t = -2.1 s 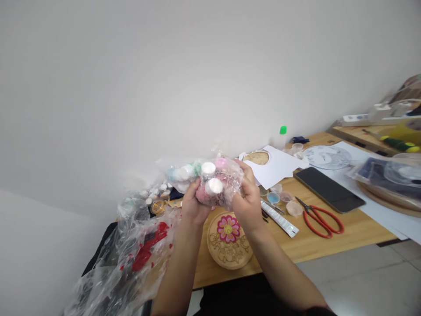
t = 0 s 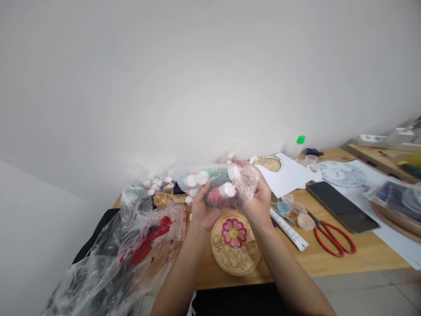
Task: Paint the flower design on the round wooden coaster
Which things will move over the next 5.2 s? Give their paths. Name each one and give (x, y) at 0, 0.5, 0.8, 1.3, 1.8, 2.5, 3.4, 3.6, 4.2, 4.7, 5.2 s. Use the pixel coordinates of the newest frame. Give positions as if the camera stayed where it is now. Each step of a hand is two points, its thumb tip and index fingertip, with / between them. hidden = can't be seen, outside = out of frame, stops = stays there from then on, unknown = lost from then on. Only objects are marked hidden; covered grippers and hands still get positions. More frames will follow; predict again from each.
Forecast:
clear bubble-wrap bag of paint jars: (218, 184) (207, 184) (210, 185) (209, 190) (201, 190) (210, 189) (200, 188) (199, 188) (201, 187) (193, 186) (176, 182)
dark green paint jar with white lid: (220, 176) (215, 176) (218, 178) (216, 183) (221, 180) (262, 181) (313, 202) (308, 196) (274, 229) (264, 225) (229, 198)
left hand: (211, 181)/(214, 171) (195, 180)/(199, 173) (198, 177)/(208, 172) (198, 187)/(217, 183) (189, 190)/(206, 179) (194, 189)/(208, 180) (184, 189)/(195, 179) (183, 188)/(193, 178) (186, 188)/(196, 182) (177, 188)/(191, 181) (157, 186)/(173, 174)
right hand: (234, 178)/(237, 167) (223, 180)/(228, 166) (223, 182)/(229, 169) (221, 183)/(226, 177) (229, 176)/(230, 176) (281, 165)/(259, 171) (310, 196)/(315, 195) (305, 193)/(306, 190) (270, 230)/(269, 229) (262, 225)/(261, 224) (232, 200)/(228, 198)

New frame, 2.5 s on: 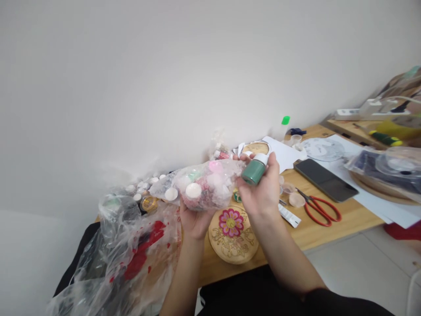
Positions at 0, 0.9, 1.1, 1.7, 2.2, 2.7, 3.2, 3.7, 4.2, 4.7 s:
clear bubble-wrap bag of paint jars: (201, 185) (190, 185) (188, 185) (190, 184) (181, 185) (162, 183) (168, 182) (169, 185) (178, 181) (191, 182)
dark green paint jar with white lid: (255, 169) (303, 181) (297, 176) (270, 214) (260, 211) (222, 191) hidden hidden hidden hidden
mint green paint jar with white lid: hidden hidden hidden hidden hidden hidden (155, 176) (162, 177) (174, 173) hidden
left hand: (183, 187)/(197, 175) (172, 189)/(183, 177) (170, 189)/(180, 176) (173, 188)/(184, 179) (163, 190)/(178, 180) (140, 192)/(157, 174) (141, 190)/(156, 175) (147, 186)/(159, 179) (160, 182)/(172, 179) (177, 181)/(188, 178)
right hand: (273, 149)/(250, 159) (300, 175)/(303, 174) (294, 173)/(295, 170) (266, 215)/(265, 214) (257, 211)/(256, 211) (225, 193)/(221, 191) (215, 183)/(211, 184) (210, 185)/(207, 187) (204, 175)/(197, 168) (205, 176)/(208, 165)

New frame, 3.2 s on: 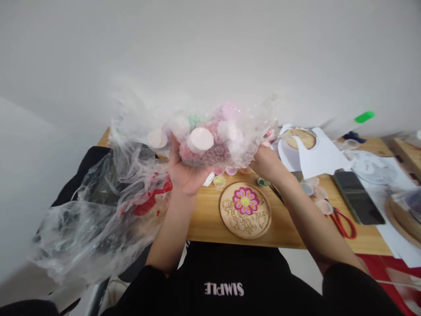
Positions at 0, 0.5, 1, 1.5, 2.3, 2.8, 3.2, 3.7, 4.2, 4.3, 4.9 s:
clear bubble-wrap bag of paint jars: (207, 136) (211, 140) (237, 142) (266, 150) (268, 155) (273, 155) (273, 153) (279, 154) (274, 154) (271, 153) (285, 141)
mint green paint jar with white lid: (194, 121) (205, 125) (226, 128) hidden hidden hidden (272, 149) hidden hidden hidden hidden
left hand: (171, 132)/(195, 120) (181, 130)/(203, 128) (204, 131)/(223, 134) (248, 141)/(251, 142) (269, 151)/(265, 133) (273, 147)/(270, 140) (264, 142)/(270, 140) (283, 153)/(267, 143) (280, 163)/(260, 137) (275, 159)/(256, 134) (299, 137)/(275, 114)
right hand: (248, 157)/(241, 156) (245, 158)/(239, 158) (291, 149)/(280, 134) (300, 152)/(306, 137) (305, 151)/(303, 140) (299, 158)/(298, 146) (308, 154)/(300, 143) (306, 163)/(298, 153) (306, 165)/(294, 159) (296, 160)/(284, 156) (323, 148)/(292, 150)

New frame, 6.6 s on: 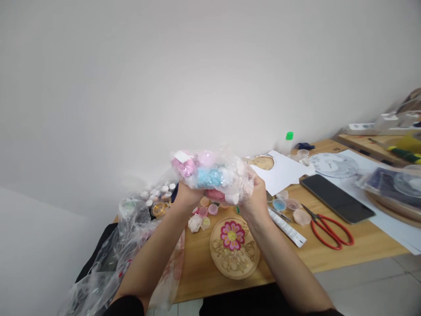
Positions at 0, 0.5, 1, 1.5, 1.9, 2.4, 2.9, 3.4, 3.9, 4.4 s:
clear bubble-wrap bag of paint jars: (212, 176) (213, 174) (216, 173) (207, 175) (166, 165) (141, 172) (134, 174) (137, 172) (126, 174) (128, 170)
mint green paint jar with white lid: hidden (229, 172) (229, 167) (203, 165) (135, 159) (101, 176) (85, 176) (74, 151) (169, 159) (211, 186)
right hand: (228, 176)/(232, 167) (233, 172)/(235, 168) (237, 171)/(237, 168) (215, 164)/(217, 161) (152, 148)/(161, 149) (129, 162)/(127, 164) (117, 158)/(116, 160) (93, 138)/(106, 143) (184, 154)/(186, 146) (224, 185)/(222, 183)

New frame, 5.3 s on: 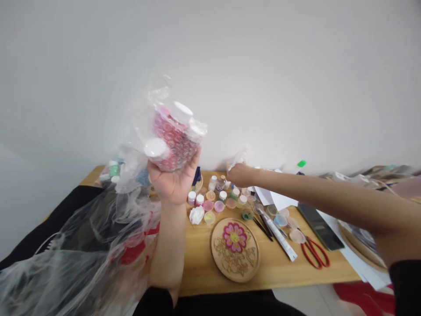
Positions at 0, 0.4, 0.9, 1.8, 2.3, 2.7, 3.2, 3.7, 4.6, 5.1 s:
clear bubble-wrap bag of paint jars: (171, 136) (168, 129) (153, 129) (128, 97) (209, 120) (203, 152) (203, 158) (203, 164) (213, 165) (214, 160)
left hand: (143, 145)/(162, 133) (160, 152)/(172, 137) (155, 150)/(165, 135) (179, 154)/(198, 136) (159, 153)/(157, 155) (155, 153)/(154, 155) (155, 151)/(153, 155) (157, 152)/(155, 155) (160, 153)/(158, 156) (159, 149)/(158, 154)
right hand: (234, 180)/(232, 182) (204, 139)/(202, 147) (196, 124)/(195, 132) (184, 63)/(178, 75) (214, 81)/(217, 77) (213, 128)/(218, 126) (214, 148)/(212, 139) (216, 164)/(212, 157) (223, 151)/(222, 144) (219, 144)/(223, 140)

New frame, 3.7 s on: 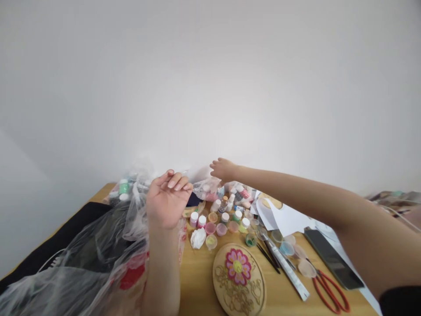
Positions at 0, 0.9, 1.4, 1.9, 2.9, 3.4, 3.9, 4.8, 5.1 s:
clear bubble-wrap bag of paint jars: (207, 185) (216, 186) (217, 182) stops
left hand: (170, 174)/(168, 176) (172, 174)/(170, 177) (172, 171)/(171, 175) (171, 167)/(174, 175) (173, 168)/(176, 176) (180, 170)/(183, 180) (178, 172)/(178, 184) (172, 165)/(177, 183) (169, 169)/(177, 184)
right hand: (219, 185)/(215, 178) (225, 173)/(224, 167) (222, 167)/(225, 163) unknown

